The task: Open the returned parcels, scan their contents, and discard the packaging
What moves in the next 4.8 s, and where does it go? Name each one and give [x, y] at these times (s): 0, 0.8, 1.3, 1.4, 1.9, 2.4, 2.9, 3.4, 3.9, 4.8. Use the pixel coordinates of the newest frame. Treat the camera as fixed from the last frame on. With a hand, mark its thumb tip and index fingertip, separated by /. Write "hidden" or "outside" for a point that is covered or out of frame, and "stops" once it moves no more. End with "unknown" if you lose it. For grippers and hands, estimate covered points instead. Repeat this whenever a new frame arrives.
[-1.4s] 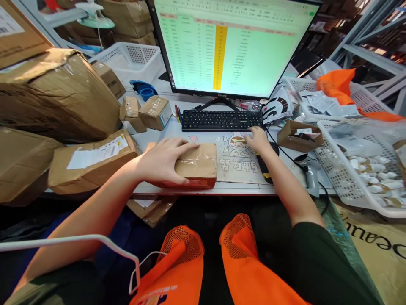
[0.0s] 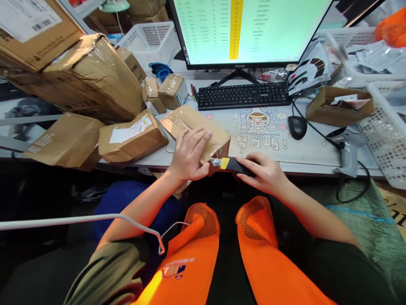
brown taped cardboard parcel: [195, 136] [176, 134] [198, 130] [198, 129] [199, 128] [219, 137] [227, 139] [224, 135] [223, 132] [218, 134]
black and yellow utility knife: [235, 165] [267, 155] [242, 155] [241, 155] [252, 135] [253, 146] [248, 132] [313, 126] hidden hidden
left hand: [210, 163]/[212, 131] [154, 149]/[147, 139] [201, 147]/[198, 132] [216, 157]/[209, 142] [215, 154]/[208, 144] [202, 148]/[200, 136] [211, 156]/[215, 147] [222, 151]/[217, 134] [267, 132]/[251, 124] [233, 157]/[221, 159]
right hand: [238, 174]/[233, 160] [267, 161]/[267, 150] [245, 161]/[240, 148] [245, 161]/[240, 149] [256, 138]/[254, 127] [259, 153]/[255, 138] [247, 133]/[251, 131] [309, 130]/[315, 128] [264, 117]/[253, 112] [246, 123]/[247, 123]

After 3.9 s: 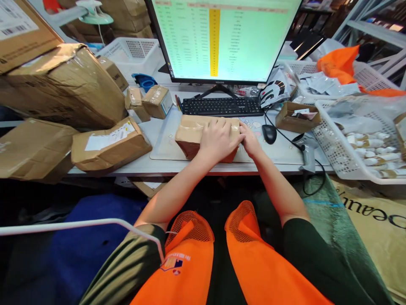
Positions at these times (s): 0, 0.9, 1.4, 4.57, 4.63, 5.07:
brown taped cardboard parcel: [207, 138] [201, 140] [209, 130] hidden hidden hidden
gray barcode scanner: [308, 154] [308, 154] [308, 154] [308, 154] [308, 154] [311, 147]
pale blue product box: hidden [203, 135] [208, 127] hidden [185, 132] [186, 137]
left hand: [243, 137]/[231, 131] [215, 159]/[205, 162] [192, 124]/[187, 117] unknown
right hand: [240, 125]/[232, 121] [225, 129]/[227, 130] [230, 125]/[228, 114] [352, 192]/[354, 185] [327, 179]/[328, 173] [299, 153]/[305, 152]

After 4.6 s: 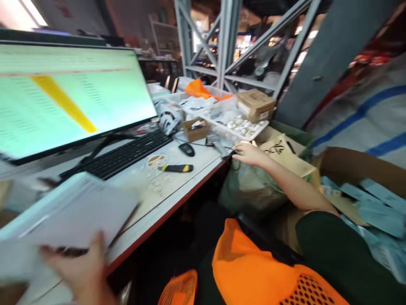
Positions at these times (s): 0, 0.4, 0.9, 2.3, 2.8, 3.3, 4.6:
crumpled cardboard parcel with white label: outside outside outside outside outside outside [36, 257]
gray barcode scanner: [221, 147] [217, 142] hidden hidden hidden [213, 141] [209, 149]
pale blue product box: [76, 216] [86, 220] [120, 194] hidden hidden hidden hidden
left hand: [113, 223]/[70, 213] [95, 232]/[67, 242] [136, 215]/[91, 228] unknown
right hand: [231, 156]/[229, 152] [211, 151]/[214, 148] unknown

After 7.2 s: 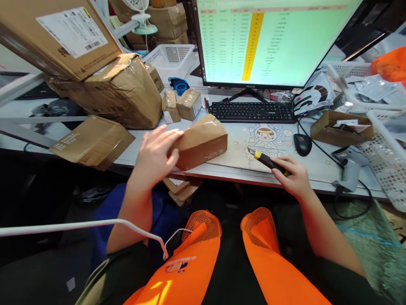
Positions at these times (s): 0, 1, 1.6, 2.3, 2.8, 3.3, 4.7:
crumpled cardboard parcel with white label: [198, 143] [204, 140] [201, 151] [206, 153] [206, 152] [208, 155] [209, 156]
black and yellow utility knife: [268, 162] [252, 148] [247, 154] [231, 157] [221, 157] [231, 159] [288, 155]
left hand: [179, 148]/[186, 132] [214, 163]/[207, 130] [194, 135]/[194, 140] [203, 151]/[201, 145] [202, 149]/[200, 141] [202, 154]/[201, 144] [216, 137]/[205, 146]
right hand: [272, 167]/[268, 158] [259, 154]/[253, 145] [256, 162]/[250, 152] [244, 165]/[239, 154] [234, 165]/[231, 153] [241, 169]/[238, 155] [225, 143]/[230, 140]

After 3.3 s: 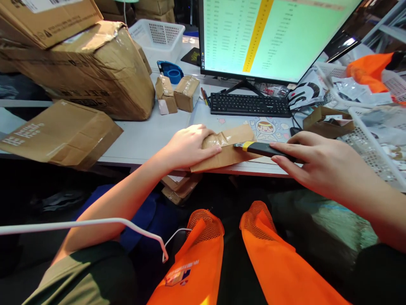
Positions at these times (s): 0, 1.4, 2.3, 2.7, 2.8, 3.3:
black and yellow utility knife: [261, 149] [294, 146] stops
pale blue product box with loose flap: hidden hidden [218, 144] [217, 144] [219, 145] [221, 152]
left hand: [220, 146]/[212, 137] [232, 128]/[217, 138] [220, 115]/[206, 119] [221, 124]/[211, 131] [221, 116]/[213, 121] [181, 149]/[176, 152]
right hand: [273, 159]/[265, 146] [242, 135]/[244, 132] [255, 154]/[250, 158] [233, 148]/[226, 139] [241, 141]/[235, 135] [258, 143]/[253, 131]

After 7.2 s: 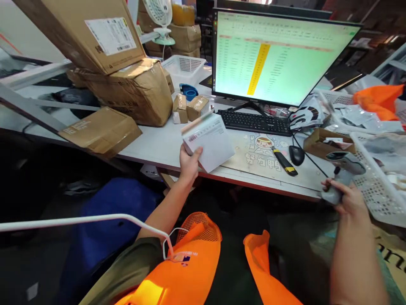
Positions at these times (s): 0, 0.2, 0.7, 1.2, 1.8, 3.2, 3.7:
gray barcode scanner: [341, 173] [291, 177] [313, 173] [324, 177] stops
pale blue product box with loose flap: [209, 142] [226, 137] [196, 136] [175, 137] stops
left hand: [202, 145]/[192, 142] [225, 148]/[205, 136] [200, 149]/[179, 140] [186, 153]/[165, 149] [186, 153]/[161, 149] [185, 154]/[161, 153] [185, 154]/[163, 153]
right hand: [324, 175]/[328, 176] [279, 186]/[281, 178] [302, 173]/[307, 172] [275, 137]/[276, 134] [266, 129]/[271, 125] [256, 119]/[261, 117] [261, 130]/[265, 129]

